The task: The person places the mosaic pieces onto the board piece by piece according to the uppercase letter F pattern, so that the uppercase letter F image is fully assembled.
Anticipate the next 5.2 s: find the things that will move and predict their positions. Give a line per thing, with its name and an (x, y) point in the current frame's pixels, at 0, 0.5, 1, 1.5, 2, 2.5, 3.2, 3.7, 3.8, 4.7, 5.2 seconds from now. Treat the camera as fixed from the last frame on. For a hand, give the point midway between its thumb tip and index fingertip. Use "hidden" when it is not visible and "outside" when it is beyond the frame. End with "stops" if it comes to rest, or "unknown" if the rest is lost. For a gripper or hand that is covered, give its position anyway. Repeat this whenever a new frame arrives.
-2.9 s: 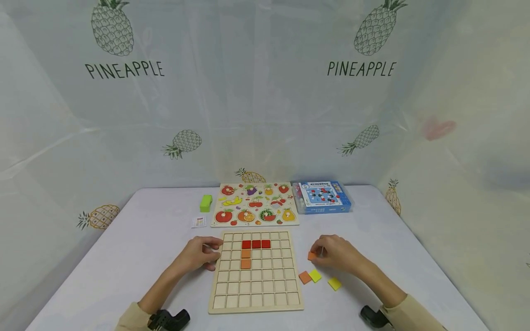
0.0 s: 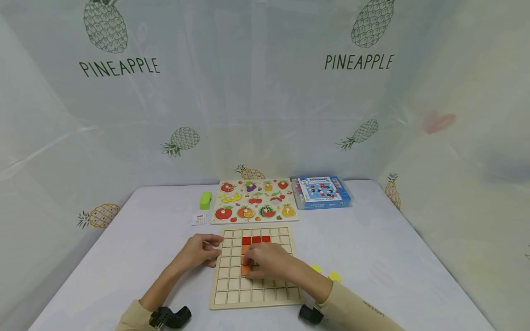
orange square tile: (304, 273) (304, 273) (304, 273) (304, 273) (306, 272) (305, 271) (303, 270) (296, 268) (293, 268) (255, 277) (246, 282)
right hand: (245, 276) (245, 276) (277, 266) (302, 273) (309, 278) (308, 278) (307, 276) (299, 273) (296, 273) (257, 283) (248, 288)

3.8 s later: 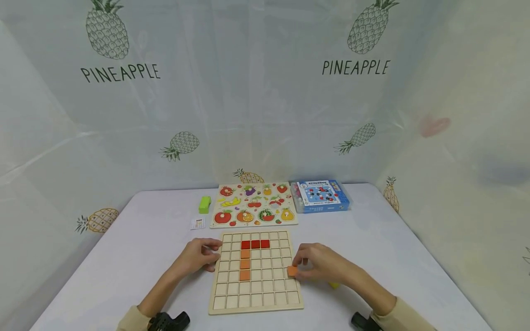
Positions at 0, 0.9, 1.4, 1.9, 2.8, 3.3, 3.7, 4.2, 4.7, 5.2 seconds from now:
orange square tile: (292, 271) (254, 281) (245, 285) stops
right hand: (295, 276) (256, 287) (247, 291) (246, 292) (283, 270) (310, 276) (315, 280) (317, 281) (317, 281) (311, 273)

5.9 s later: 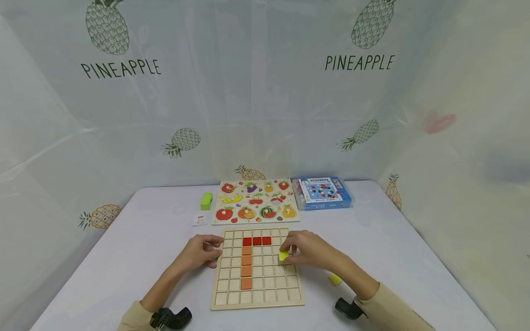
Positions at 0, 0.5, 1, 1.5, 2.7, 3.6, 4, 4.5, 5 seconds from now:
yellow square tile: (283, 256) (265, 255) (259, 259) stops
yellow square tile: (335, 279) (335, 279) (335, 279) (335, 279) (335, 279) (334, 278) (334, 278) (332, 275) (328, 271)
right hand: (284, 262) (265, 261) (258, 264) (256, 265) (302, 263) (337, 282) (337, 283) (335, 282) (332, 277)

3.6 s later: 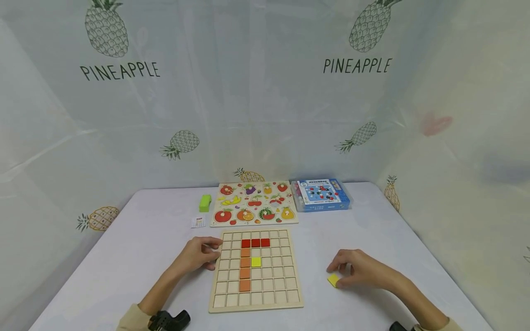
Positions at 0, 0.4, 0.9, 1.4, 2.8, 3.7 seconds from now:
yellow square tile: (333, 279) (333, 279) (330, 276) (327, 272) (274, 259) hidden
right hand: (335, 283) (336, 285) (334, 283) (331, 279) (275, 264) unknown

